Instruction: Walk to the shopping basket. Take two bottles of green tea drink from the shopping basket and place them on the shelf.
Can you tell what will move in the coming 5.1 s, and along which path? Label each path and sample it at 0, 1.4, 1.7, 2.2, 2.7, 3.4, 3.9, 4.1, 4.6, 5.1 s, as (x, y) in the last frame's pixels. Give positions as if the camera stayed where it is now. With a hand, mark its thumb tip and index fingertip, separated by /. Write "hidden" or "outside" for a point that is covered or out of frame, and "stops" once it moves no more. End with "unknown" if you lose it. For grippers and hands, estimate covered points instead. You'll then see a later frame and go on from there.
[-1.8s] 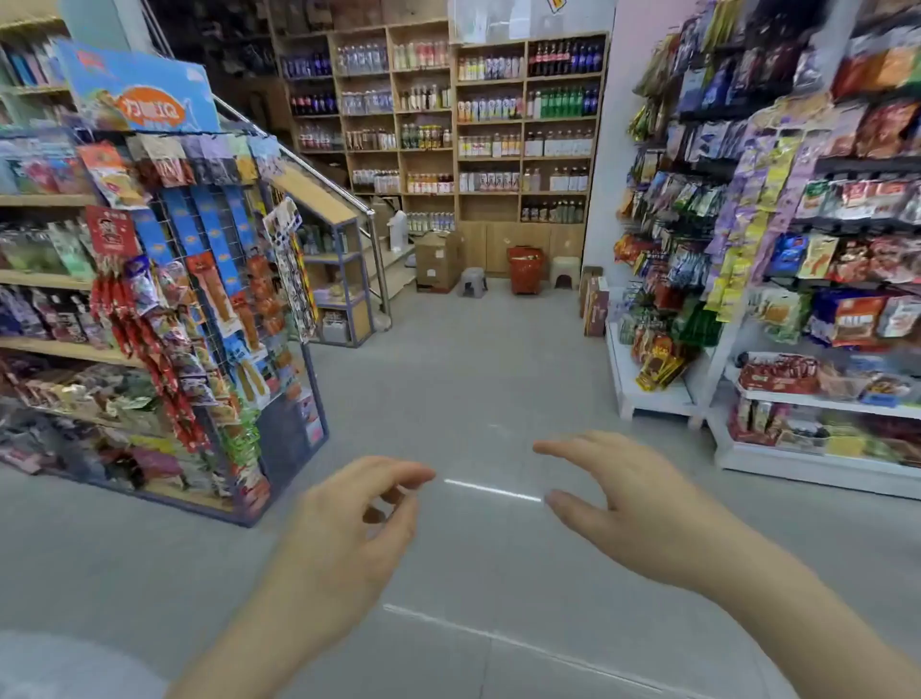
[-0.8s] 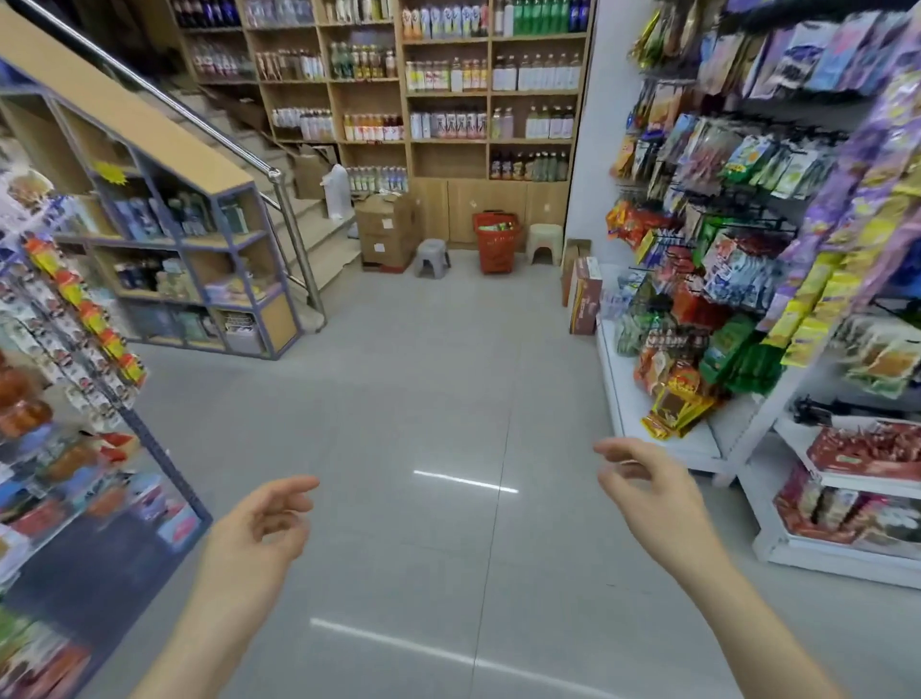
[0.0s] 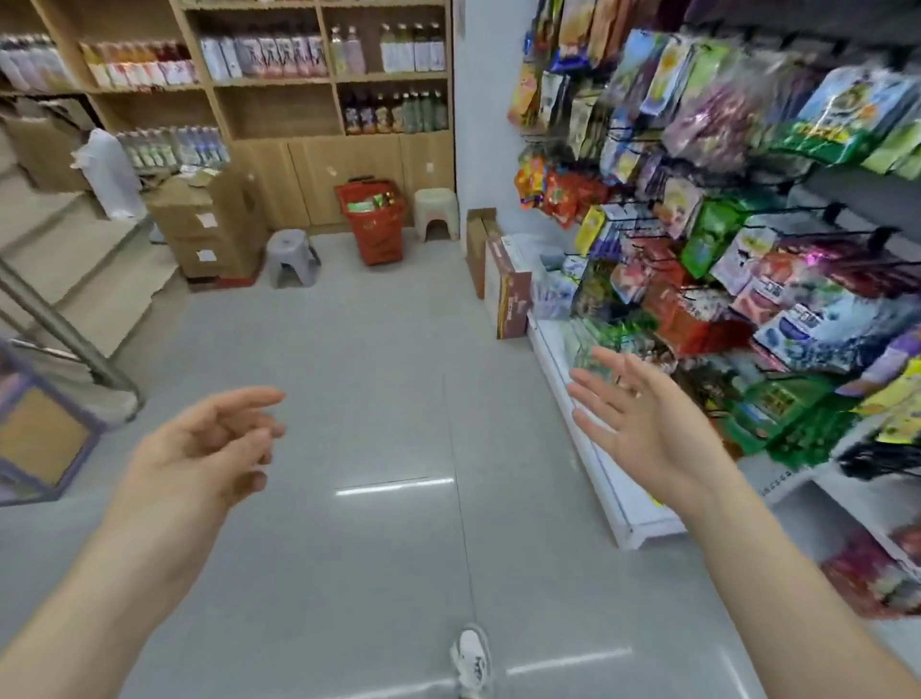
small green tea bottle with white label: hidden hidden hidden (366, 213) (366, 213) (360, 210) (361, 199) (359, 187) (341, 166) (318, 121)
small green tea bottle with white label: hidden hidden hidden hidden hidden (362, 196) (361, 195) (358, 187) (344, 164) (327, 126)
left hand: (268, 431)/(287, 404) (319, 124)/(328, 123) (317, 124)/(322, 122) (335, 147)/(340, 142) (356, 184)/(365, 179) (367, 204)/(377, 199) (361, 194)/(375, 190) (358, 184)/(370, 178) (344, 152)/(350, 155) (319, 115)/(321, 110)
right hand: (619, 355)/(590, 350) (364, 125)/(362, 130) (356, 121)/(360, 132) (351, 148)/(365, 148) (369, 185)/(386, 188) (365, 203)/(382, 203) (368, 198)/(381, 188) (361, 185)/(378, 181) (346, 155)/(357, 155) (324, 114)/(331, 114)

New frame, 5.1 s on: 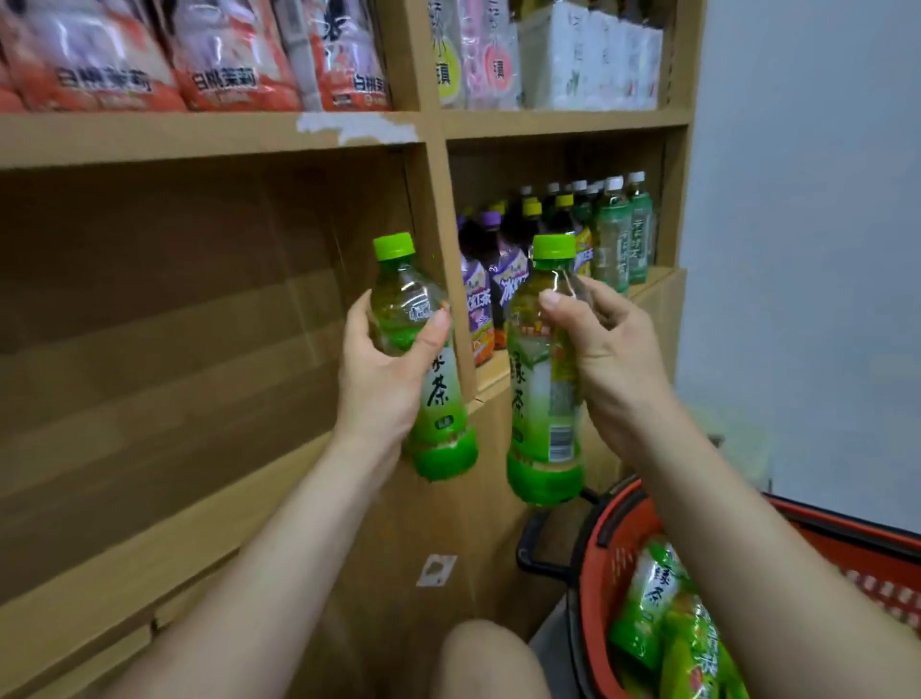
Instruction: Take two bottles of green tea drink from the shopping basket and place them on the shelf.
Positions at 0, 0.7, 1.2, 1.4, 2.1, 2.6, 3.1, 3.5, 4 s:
small green tea bottle with white label: (423, 363) (287, 351) stops
small green tea bottle with white label: (547, 372) (393, 339) (387, 335) stops
slim yellow-green plum tea bottle: (680, 647) (680, 647) (680, 647) (680, 647) (701, 668) (661, 482) (264, 386) (199, 389) (147, 389)
small green tea bottle with white label: outside outside outside outside outside (829, 563) (492, 406) (302, 356) (290, 377)
left hand: (453, 317)/(405, 291) (310, 387)/(225, 313) (548, 473)/(560, 453) (691, 559)/(684, 527) (744, 685)/(682, 626) (715, 477)/(656, 417) (303, 363)/(211, 327) (238, 406)/(136, 355) (181, 410)/(96, 347)
right hand: (538, 296)/(539, 285) (372, 410)/(402, 370) (580, 470)/(583, 407) (790, 589)/(810, 520) outside (788, 530)/(795, 512) (448, 408)/(474, 361) (243, 374)/(298, 307) (288, 469)/(333, 404)

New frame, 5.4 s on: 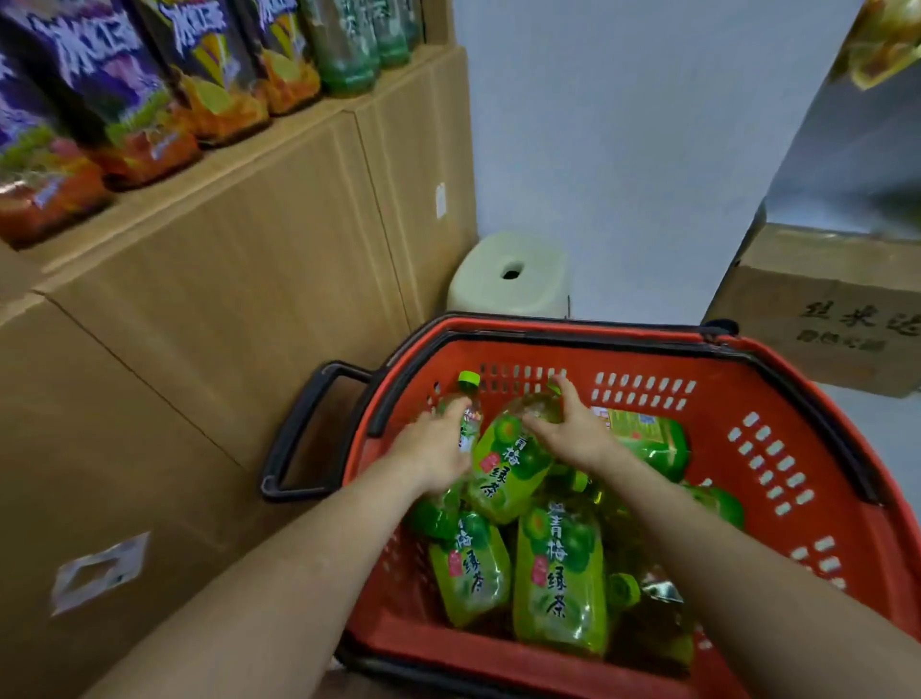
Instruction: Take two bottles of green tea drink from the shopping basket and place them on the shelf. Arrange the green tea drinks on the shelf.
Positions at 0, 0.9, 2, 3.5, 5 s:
small green tea bottle with white label: (449, 458) (440, 407) hidden hidden hidden
large plum green tea bottle: (512, 458) (499, 439) hidden hidden hidden
left hand: (473, 454)/(465, 393) (461, 437)/(432, 364) unknown
right hand: (519, 417)/(550, 372) (462, 447)/(497, 366) unknown

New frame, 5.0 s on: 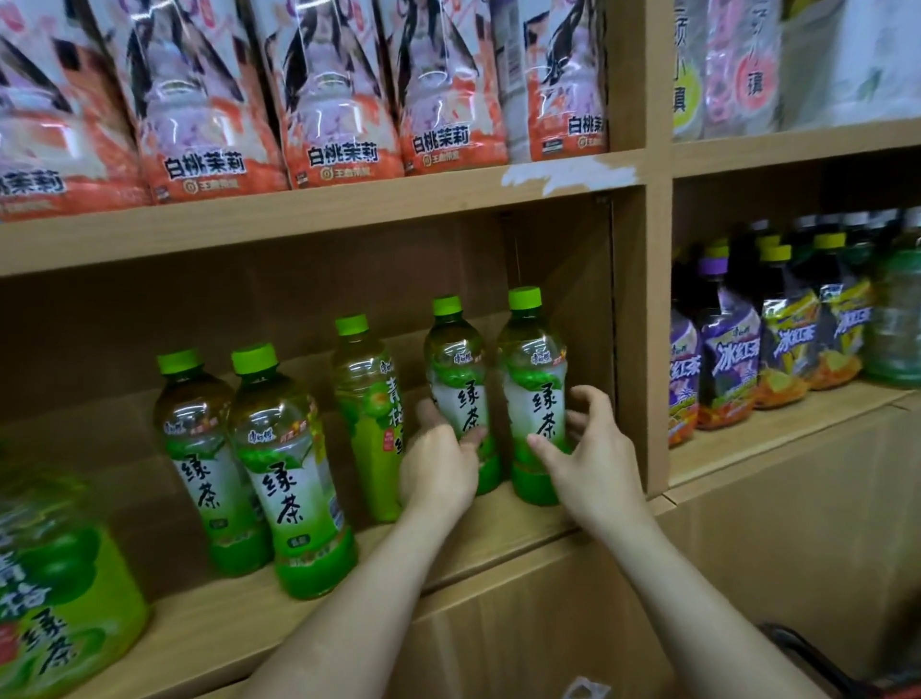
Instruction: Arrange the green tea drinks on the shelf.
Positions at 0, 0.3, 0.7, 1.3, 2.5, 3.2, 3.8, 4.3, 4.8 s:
small green tea bottle with white label: (462, 399) (462, 370) (459, 352) (457, 352) (440, 345) stops
small green tea bottle with white label: (537, 398) (516, 367) (504, 348) (499, 346) (489, 293) stops
slim yellow-green plum tea bottle: (371, 421) (371, 421) (371, 421) (371, 421) (373, 427) (521, 394) (524, 377) (518, 361) (521, 354)
small green tea bottle with white label: (289, 473) (289, 473) (289, 473) (289, 473) (294, 461) (441, 408) (470, 383) (471, 373) (473, 371)
left hand: (475, 423)/(436, 414) (473, 397)/(447, 390) (460, 385)/(444, 363) (469, 392)/(468, 371) (346, 479)/(237, 403) (462, 462)/(407, 437) (489, 437)/(452, 415) (478, 411)/(459, 404) (481, 412)/(467, 407)
right hand: (526, 439)/(568, 386) (518, 395)/(533, 365) (508, 369)/(523, 352) (509, 396)/(510, 353) (345, 463)/(409, 407) (516, 452)/(547, 418) (528, 399)/(546, 400) (520, 397)/(527, 385) (510, 411)/(519, 369)

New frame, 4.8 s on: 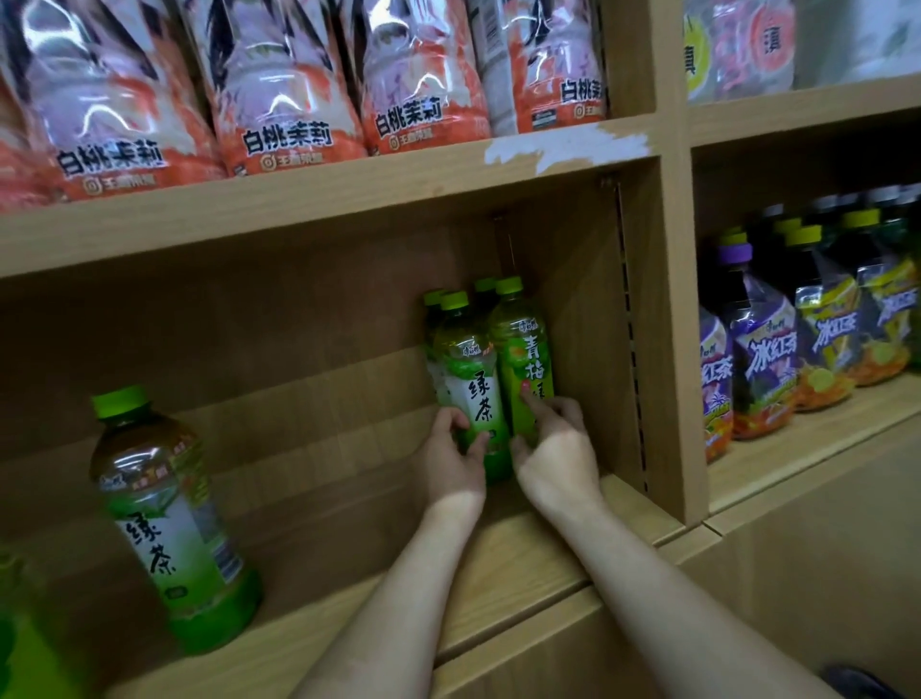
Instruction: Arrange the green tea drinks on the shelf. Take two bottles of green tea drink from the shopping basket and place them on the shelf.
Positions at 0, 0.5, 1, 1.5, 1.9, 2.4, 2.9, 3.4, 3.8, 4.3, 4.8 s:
slim yellow-green plum tea bottle: (524, 368) (511, 350) stops
small green tea bottle with white label: (173, 522) (173, 522) (173, 522) (159, 537) (243, 534) (491, 449) (552, 385) stops
large plum green tea bottle: (26, 641) (26, 641) (26, 641) (21, 613) (16, 622) stops
left hand: (483, 435)/(468, 431) (443, 451)/(454, 410) outside (24, 698)/outside (189, 671)/(101, 559) (508, 530)/(470, 473) (568, 440)/(534, 430) (592, 454)/(586, 425) outside outside unknown
right hand: (517, 433)/(524, 385) (499, 428)/(510, 375) (169, 565)/(249, 453) (109, 612)/(188, 536) (187, 622)/(287, 523) (507, 488)/(529, 478) (577, 460)/(586, 411) (722, 534)/(690, 490) outside outside outside

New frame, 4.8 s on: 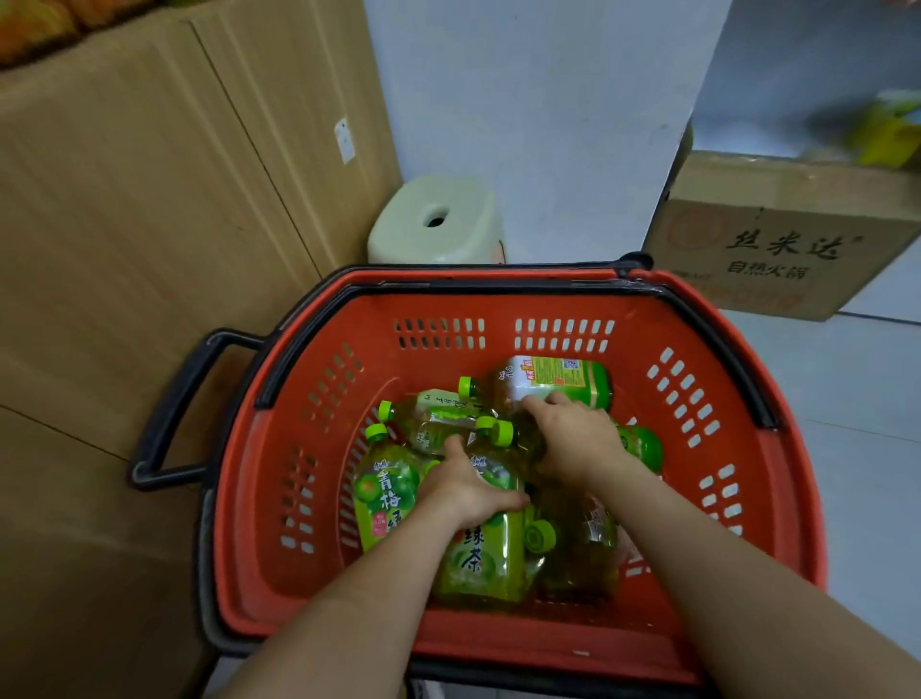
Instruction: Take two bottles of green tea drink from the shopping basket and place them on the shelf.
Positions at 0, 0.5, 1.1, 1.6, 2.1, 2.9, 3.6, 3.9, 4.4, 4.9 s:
large plum green tea bottle: (485, 519) (389, 429) hidden hidden hidden hidden hidden hidden hidden hidden
small green tea bottle with white label: (597, 447) (541, 406) hidden hidden hidden hidden hidden hidden hidden hidden
left hand: (528, 497)/(459, 437) (454, 411)/(358, 311) unknown
right hand: (529, 466)/(521, 405) (499, 400)/(508, 320) unknown

